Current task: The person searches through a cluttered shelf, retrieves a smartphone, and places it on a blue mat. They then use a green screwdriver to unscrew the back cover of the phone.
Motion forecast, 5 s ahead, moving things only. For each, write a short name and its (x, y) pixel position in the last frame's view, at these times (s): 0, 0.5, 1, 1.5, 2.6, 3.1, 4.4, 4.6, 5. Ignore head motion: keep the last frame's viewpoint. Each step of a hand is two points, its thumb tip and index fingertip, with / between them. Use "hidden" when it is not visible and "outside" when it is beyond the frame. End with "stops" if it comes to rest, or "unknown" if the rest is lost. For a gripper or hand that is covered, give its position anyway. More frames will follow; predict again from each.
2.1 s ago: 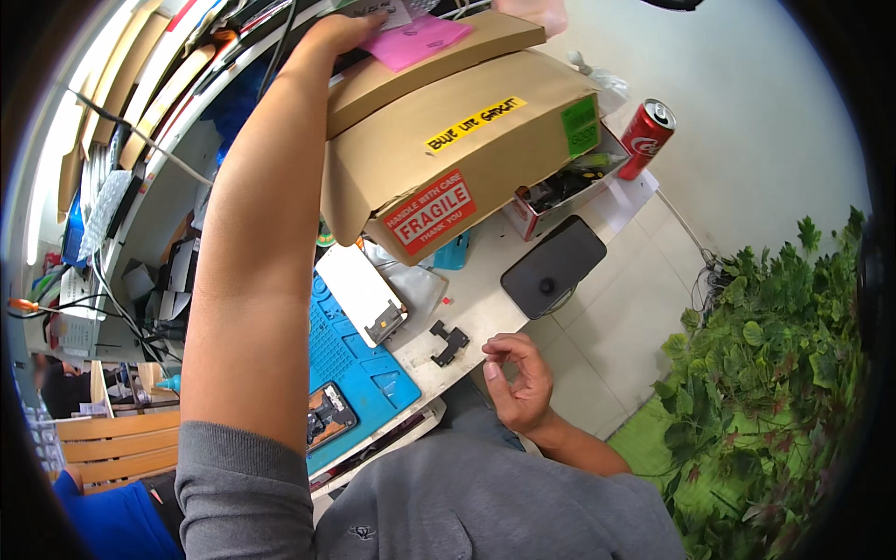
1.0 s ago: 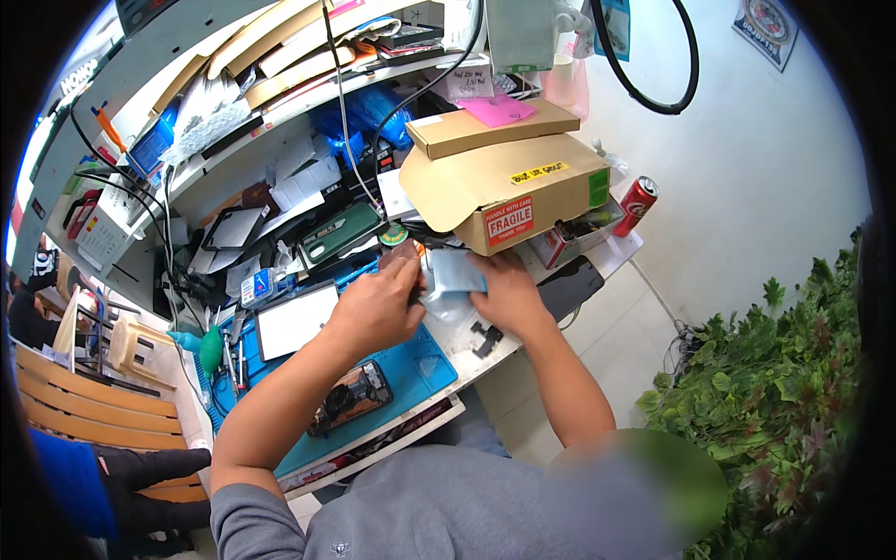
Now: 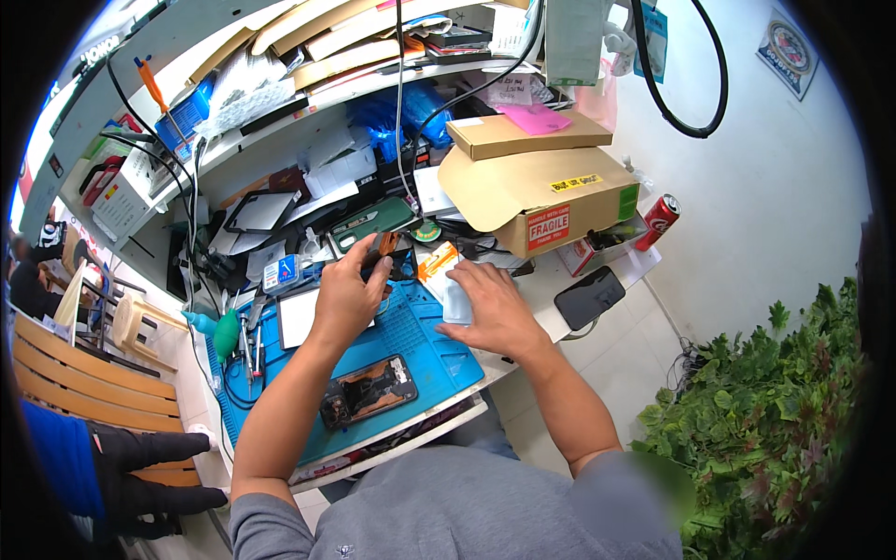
phone screen panel with black front and white back: (375, 253) (367, 246) (349, 306) (353, 323) (338, 362) hidden hidden hidden hidden
black power plug with cord: hidden (463, 275) hidden hidden (478, 293) stops
left hand: (391, 261)/(382, 237) (379, 252)/(377, 236) (323, 310)/(321, 303) (309, 332)/(308, 329) (324, 411)/(315, 367) unknown
right hand: (444, 325)/(452, 270) (453, 278)/(458, 271) (387, 322)/(386, 308) (392, 300)/(399, 312) (380, 331)/(385, 337) (360, 320)/(352, 323) (415, 371)/(464, 380) (421, 363)/(467, 374) (371, 380)/(378, 372)

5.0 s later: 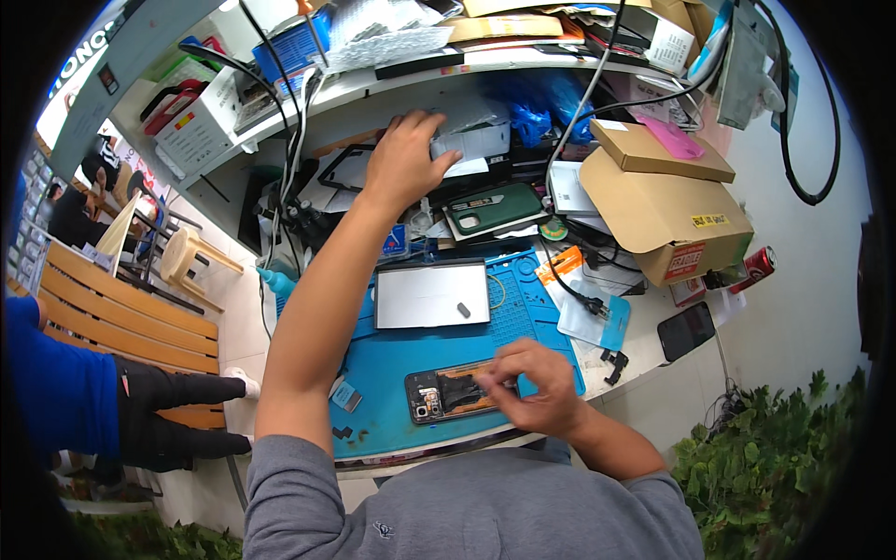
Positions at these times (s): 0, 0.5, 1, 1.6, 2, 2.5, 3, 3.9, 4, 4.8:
dark gray phone back cover: hidden hidden hidden hidden hidden hidden hidden (434, 122) (435, 131) (396, 338)
clear plastic tray with green sheet: (473, 132) (467, 135) (459, 137) (455, 143) (445, 121) (429, 158) (354, 149) (365, 156) stops
left hand: (460, 151)/(441, 122) (442, 106)/(426, 97) (447, 110)/(431, 95) (446, 160)/(437, 131) (417, 128)/(412, 111) (393, 206)/(400, 195) (336, 192)/(335, 181) (370, 203)/(368, 167) (376, 207)/(374, 171) (372, 349)/(373, 339)
right hand: (481, 383)/(495, 377) (504, 324)/(522, 322) (486, 160)/(481, 127) (498, 145)/(492, 132) (516, 125)/(510, 112) (479, 132)/(485, 131) (482, 125)/(470, 112) (470, 134)/(459, 117) (473, 142)/(461, 121) (473, 374)/(467, 337)

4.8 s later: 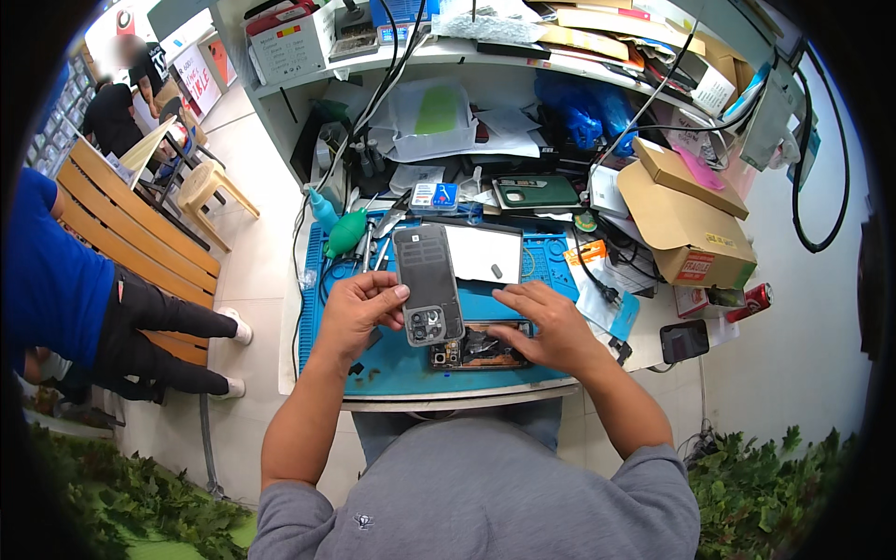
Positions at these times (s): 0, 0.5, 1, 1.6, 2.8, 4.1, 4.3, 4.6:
opened smartphone with exposed internals: (480, 346) (480, 345) (493, 312) (497, 300) stops
dark gray phone back cover: (428, 284) (420, 292) (384, 301) (436, 362) (449, 350) (446, 341) (445, 347) (447, 351)
green electric screwdriver: hidden hidden hidden hidden hidden (457, 438) (433, 442) (363, 461)
white drawer full of tools: (451, 400) (451, 400) (451, 400) (451, 400) (436, 408) (434, 421) stops
left hand: (404, 288)/(404, 282) (399, 296)/(399, 289) (361, 309)/(360, 300) (418, 344)/(425, 337) (442, 450)/(447, 420) (452, 453)/(464, 419) (435, 464)/(449, 422) (357, 437)/(382, 422)
right hand: (494, 331)/(497, 295) (506, 375)/(494, 321) (515, 341)/(512, 290) (479, 388)/(471, 315) (485, 378)/(483, 329) (489, 366)/(480, 318) (486, 373)/(479, 322) (477, 382)/(473, 331)

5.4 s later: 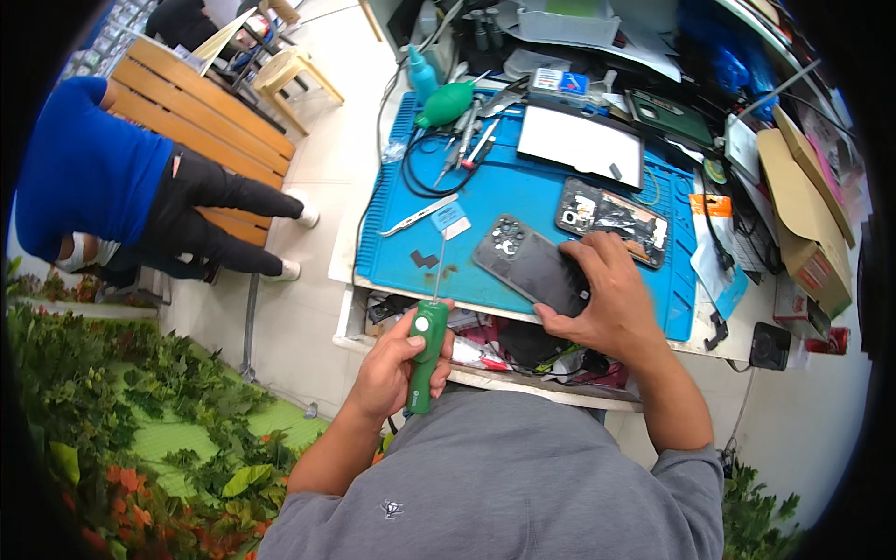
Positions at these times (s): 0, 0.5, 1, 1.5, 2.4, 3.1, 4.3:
dark gray phone back cover: (532, 265) (533, 265) (535, 270) (538, 265) (540, 267) (539, 276) (540, 284)
green electric screwdriver: (426, 354) (425, 361) (426, 361) (425, 369) (414, 359) (427, 373) (431, 379)
left hand: (416, 334)/(448, 303) (424, 342)/(449, 315) (427, 341)/(450, 314) (422, 344)/(455, 327) (422, 329)/(452, 330) (436, 347)/(458, 353) (437, 351)/(459, 355)
right hand: (545, 309)/(568, 248) (542, 307)/(568, 248) (542, 320)/(568, 251) (547, 311)/(566, 243) (548, 309)/(569, 246) (543, 323)/(570, 258) (545, 326)/(574, 266)

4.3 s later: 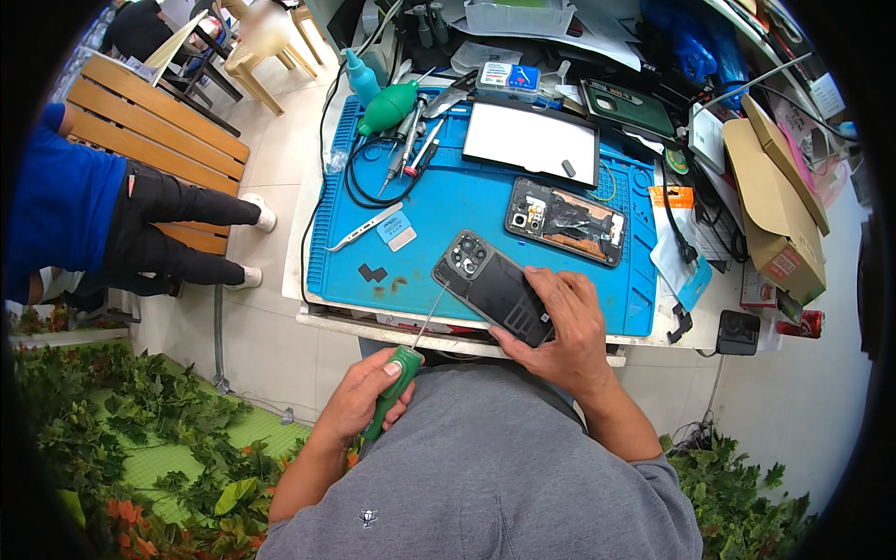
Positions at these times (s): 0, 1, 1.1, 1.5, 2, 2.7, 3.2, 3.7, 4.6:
green electric screwdriver: (393, 388) (393, 382) (392, 383) (385, 381) (390, 379) (392, 384) (393, 382) (397, 378) (395, 370)
left hand: (396, 361)/(419, 361) (393, 353)/(408, 355) (391, 351)/(406, 355) (390, 361)/(394, 357) (392, 354)/(398, 351) (396, 359)/(401, 356) (397, 359)/(403, 355) (401, 355)/(405, 351) (401, 343)/(404, 345)
right hand: (502, 329)/(528, 270) (496, 339)/(527, 283) (497, 338)/(527, 282) (512, 333)/(530, 271) (519, 330)/(533, 263) (515, 335)/(532, 268) (511, 342)/(535, 283) stops

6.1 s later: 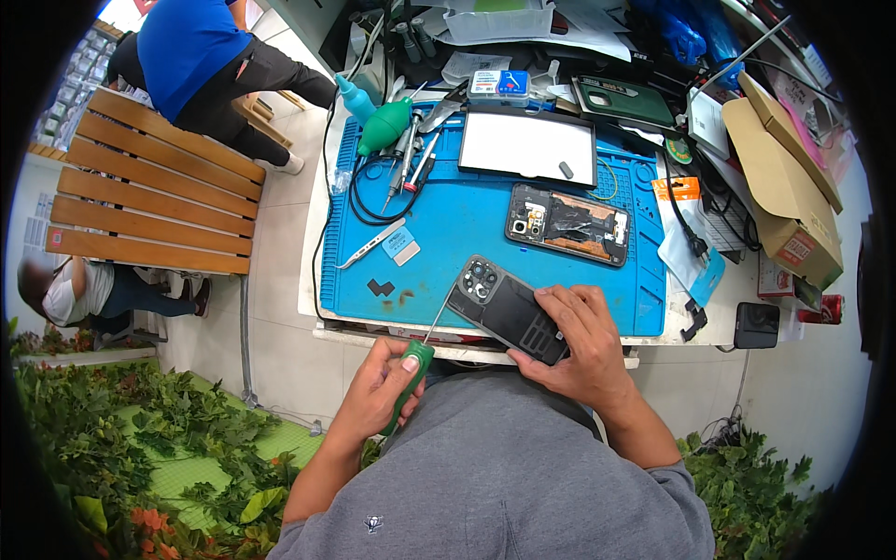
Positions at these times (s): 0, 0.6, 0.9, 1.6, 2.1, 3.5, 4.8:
green electric screwdriver: (406, 381) (405, 380) (407, 375) (406, 377) (407, 374) (370, 340) (366, 331)
left hand: (413, 358)/(416, 357) (412, 359)/(413, 357) (413, 351)/(414, 351) (412, 356)/(415, 356) (410, 352)/(412, 350) (378, 354)/(376, 321) (375, 343)/(372, 311)

